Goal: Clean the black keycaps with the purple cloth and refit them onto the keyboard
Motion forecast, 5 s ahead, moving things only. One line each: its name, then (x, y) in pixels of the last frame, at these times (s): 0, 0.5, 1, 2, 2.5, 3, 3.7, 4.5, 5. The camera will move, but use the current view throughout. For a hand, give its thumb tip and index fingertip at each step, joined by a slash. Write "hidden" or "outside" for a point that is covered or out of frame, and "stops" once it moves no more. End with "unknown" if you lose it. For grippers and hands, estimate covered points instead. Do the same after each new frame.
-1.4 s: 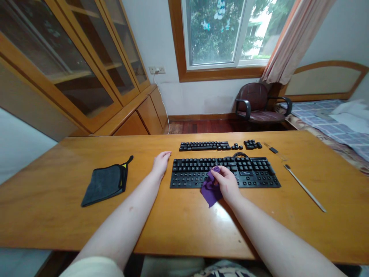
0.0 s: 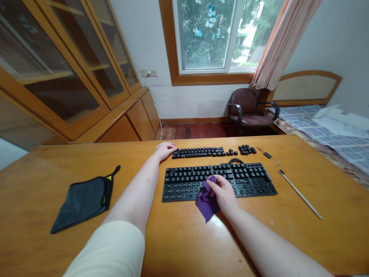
black keycap: (176, 150) (161, 142) (201, 175) (205, 184) (205, 183) (205, 183) (206, 186) (206, 183) (204, 183)
left hand: (177, 149)/(175, 149) (160, 141)/(160, 137) (198, 179)/(198, 169) (206, 187)/(202, 181) (206, 187)/(202, 181) (205, 187)/(201, 180) (206, 189)/(201, 184) (205, 185)/(203, 180) (206, 188)/(203, 178)
right hand: (207, 181)/(208, 182) (211, 178)/(205, 177) (210, 182)/(209, 171) (208, 182)/(208, 177) (208, 182)/(208, 176) (206, 185)/(204, 175) (204, 188)/(204, 179) (208, 184)/(207, 182) (207, 183)/(207, 179)

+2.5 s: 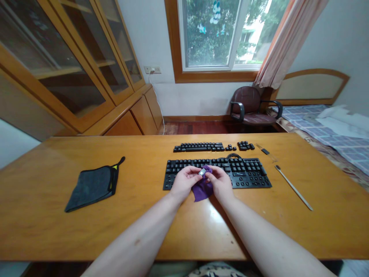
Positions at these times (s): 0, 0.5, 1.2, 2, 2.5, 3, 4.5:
left hand: (204, 176)/(200, 171) (203, 176)/(199, 171) (204, 178)/(200, 174) (203, 175)/(202, 171) (204, 178)/(201, 169) (199, 171)/(198, 163) (203, 177)/(201, 172)

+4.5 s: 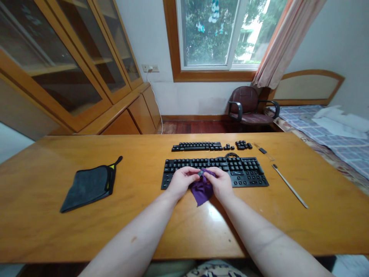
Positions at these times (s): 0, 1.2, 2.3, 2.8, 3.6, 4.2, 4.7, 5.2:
black keycap: (201, 174) (199, 169) (201, 174) (199, 175) (192, 166) (168, 169) (168, 172) (167, 173)
left hand: (201, 177)/(199, 171) (199, 176)/(198, 164) (201, 180)/(200, 170) (200, 178)/(201, 171) (190, 164)/(194, 164) (167, 170)/(166, 167) (167, 172)/(164, 172) (165, 174)/(166, 172)

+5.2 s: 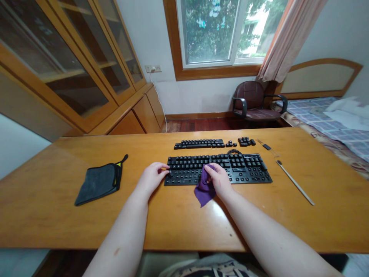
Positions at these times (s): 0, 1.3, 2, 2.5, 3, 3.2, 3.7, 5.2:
black keycap: (183, 142) (183, 142) (183, 142) (183, 142) (183, 142) (183, 142) (183, 142) (176, 132)
left hand: (168, 171)/(169, 169) (168, 171)/(168, 170) (167, 172)/(170, 171) (170, 171)/(170, 173) (170, 169)/(167, 155) (170, 169)/(170, 158) unknown

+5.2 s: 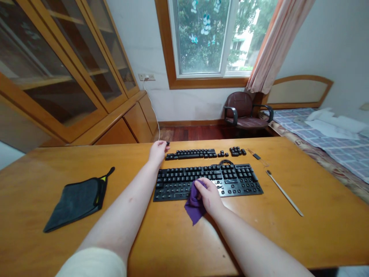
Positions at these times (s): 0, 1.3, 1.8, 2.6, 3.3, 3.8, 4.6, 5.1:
purple cloth: (195, 206) (191, 198) (191, 199) (193, 199) (193, 196) (191, 199) stops
black keycap: (168, 143) (186, 184) (188, 187) (187, 184) (186, 184) (184, 182) (187, 187) (189, 186)
left hand: (166, 143)/(167, 143) (189, 184)/(187, 185) (190, 184)/(186, 188) (192, 188)/(190, 179) (188, 186)/(185, 179) (189, 186)/(183, 178) (190, 187)/(182, 185) (191, 189)/(191, 181)
right hand: (195, 181)/(196, 186) (194, 189)/(194, 181) (190, 189)/(189, 183) (192, 185)/(191, 184) (198, 181)/(195, 175) (192, 188)/(188, 181) (193, 187)/(189, 185) (196, 184)/(192, 181)

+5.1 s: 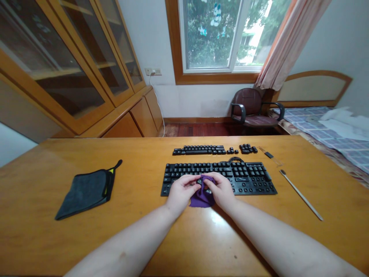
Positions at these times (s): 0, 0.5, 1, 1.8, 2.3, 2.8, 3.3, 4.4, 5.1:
purple cloth: (202, 195) (202, 197) (203, 198) (203, 202) stops
black keycap: (199, 182) (198, 185) (199, 184) (184, 173) (171, 179) stops
left hand: (200, 185)/(200, 177) (200, 188)/(201, 184) (200, 187)/(200, 182) (185, 178)/(186, 171) (173, 181)/(173, 177) stops
right hand: (205, 180)/(201, 177) (200, 185)/(199, 182) (201, 183)/(200, 183) (206, 178)/(202, 177) (204, 180)/(200, 180) (203, 182)/(199, 182) stops

